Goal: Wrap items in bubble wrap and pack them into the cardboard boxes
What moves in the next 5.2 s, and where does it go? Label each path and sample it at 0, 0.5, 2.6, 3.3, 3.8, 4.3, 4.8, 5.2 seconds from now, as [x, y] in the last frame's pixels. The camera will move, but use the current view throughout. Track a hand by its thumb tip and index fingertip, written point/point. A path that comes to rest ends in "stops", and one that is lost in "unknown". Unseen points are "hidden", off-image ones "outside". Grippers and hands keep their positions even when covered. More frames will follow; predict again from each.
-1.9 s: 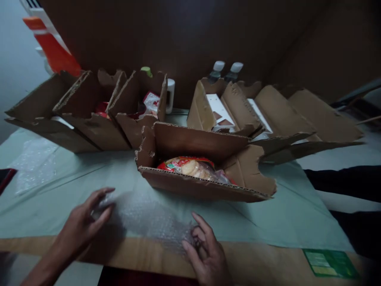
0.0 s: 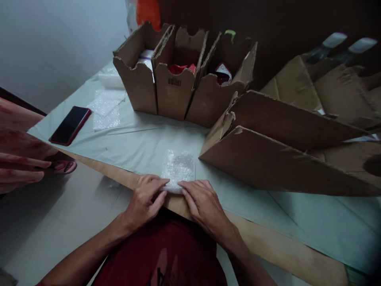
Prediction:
cardboard box with rice cracker packet: [286, 147] [286, 147] [302, 156] [327, 146] [303, 157] [310, 159] [336, 194] [243, 155]
bubble wrap sheet: [178, 172] [178, 169] [320, 124] [251, 128] stops
left hand: [164, 190]/[171, 180] [162, 178]/[160, 167] [230, 152]/[249, 155] [225, 145]/[224, 100] [241, 171]/[229, 136] [221, 178]/[209, 134] [222, 206]/[215, 165] [194, 184]/[180, 152]
right hand: [186, 189]/[176, 186] [184, 182]/[177, 176] [349, 129]/[331, 131] unknown

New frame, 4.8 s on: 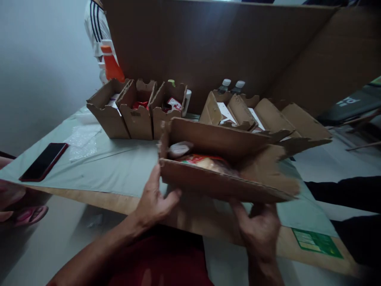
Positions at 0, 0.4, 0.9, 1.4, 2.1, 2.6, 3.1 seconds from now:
cardboard box with rice cracker packet: [217, 163] [179, 154] [181, 149] [197, 129] [198, 120] [196, 106] [196, 106]
cardboard box with dark red and white packet: [168, 106] [168, 106] [168, 106] [168, 106] [168, 106] [159, 110] [154, 140]
left hand: [174, 194]/[165, 164] [156, 184]/[143, 161] [180, 213]/[176, 181] [212, 178]/[203, 150] [143, 186]/[146, 175] [139, 187]/[143, 179] [134, 186]/[131, 172]
right hand: [227, 196]/[238, 186] [199, 176]/[206, 163] [205, 148]/[207, 135] [215, 150]/[213, 147] [185, 147]/[184, 139] [169, 123]/[168, 113] [173, 161]/[172, 165]

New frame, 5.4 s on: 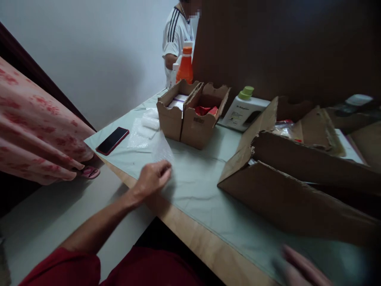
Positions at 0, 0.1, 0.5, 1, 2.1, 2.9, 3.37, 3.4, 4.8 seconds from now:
bubble wrap sheet: [162, 153] [176, 176] [226, 221] [236, 226] [242, 233] [225, 222] [225, 221] [224, 220] [198, 198]
left hand: [169, 169]/[170, 171] [192, 194]/[195, 195] [209, 225]/[217, 221] [216, 211]/[223, 212] [210, 227]/[220, 214] [207, 223]/[217, 208] [196, 199]/[199, 184] [195, 198]/[197, 186] [186, 214]/[190, 198]

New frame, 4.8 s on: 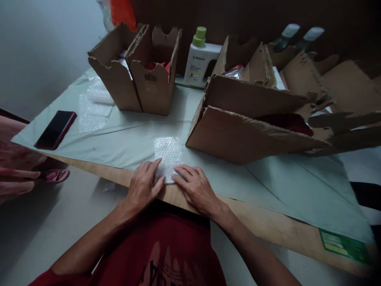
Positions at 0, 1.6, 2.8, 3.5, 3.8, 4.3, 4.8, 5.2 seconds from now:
cardboard box with dark red and white packet: [253, 123] [253, 123] [250, 134] [243, 127] [243, 127] [210, 127] [201, 128] [203, 137]
bubble wrap sheet: [168, 159] [171, 182] hidden [187, 70] stops
left hand: [161, 177]/[162, 162] [173, 181]/[170, 179] [201, 139]/[217, 134] [204, 137]/[219, 113] [204, 145]/[192, 112] [184, 157]/[169, 125] [166, 156]/[148, 123] [167, 151]/[152, 126]
right hand: [181, 182]/[172, 177] [186, 184]/[178, 183] unknown

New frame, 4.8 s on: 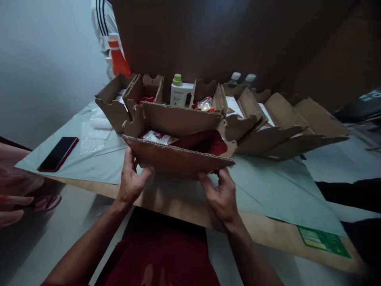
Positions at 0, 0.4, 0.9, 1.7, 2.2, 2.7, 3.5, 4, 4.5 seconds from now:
cardboard box with dark red and white packet: [177, 145] [182, 151] [186, 139] [175, 113] [172, 100] stops
cardboard box with bright red snack bag: [145, 93] [145, 93] [145, 93] [145, 93] [145, 93] [143, 102] [175, 166] [198, 136] [199, 133]
left hand: [154, 167]/[139, 143] [156, 164]/[143, 145] [188, 180]/[167, 148] [161, 143]/[160, 135] [174, 144]/[173, 133] [144, 171]/[147, 163] [139, 181]/[137, 172] [168, 154]/[167, 143] [142, 163]/[145, 157]
right hand: [202, 174]/[204, 167] [208, 182]/[214, 166] [201, 163]/[201, 157] [189, 159]/[187, 149] [188, 163]/[183, 158] [156, 120]/[152, 103] [219, 184]/[224, 161] [212, 160]/[217, 158] [213, 164]/[215, 162]

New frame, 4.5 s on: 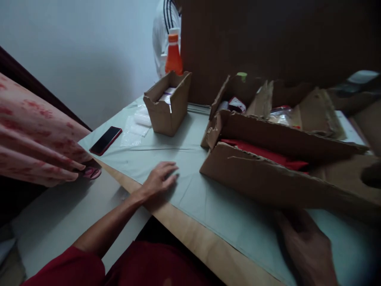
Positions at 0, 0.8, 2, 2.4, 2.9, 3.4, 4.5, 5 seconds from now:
long bubble wrap sheet: [136, 130] [135, 135] [222, 216] [218, 212] [220, 214] [226, 221] [221, 216] [201, 237]
left hand: [172, 173]/[177, 167] [146, 140]/[147, 143] [180, 193]/[183, 184] [194, 205]/[200, 188] [181, 179]/[190, 172] [174, 200]/[176, 201] [180, 191]/[183, 181] [164, 173]/[167, 164]

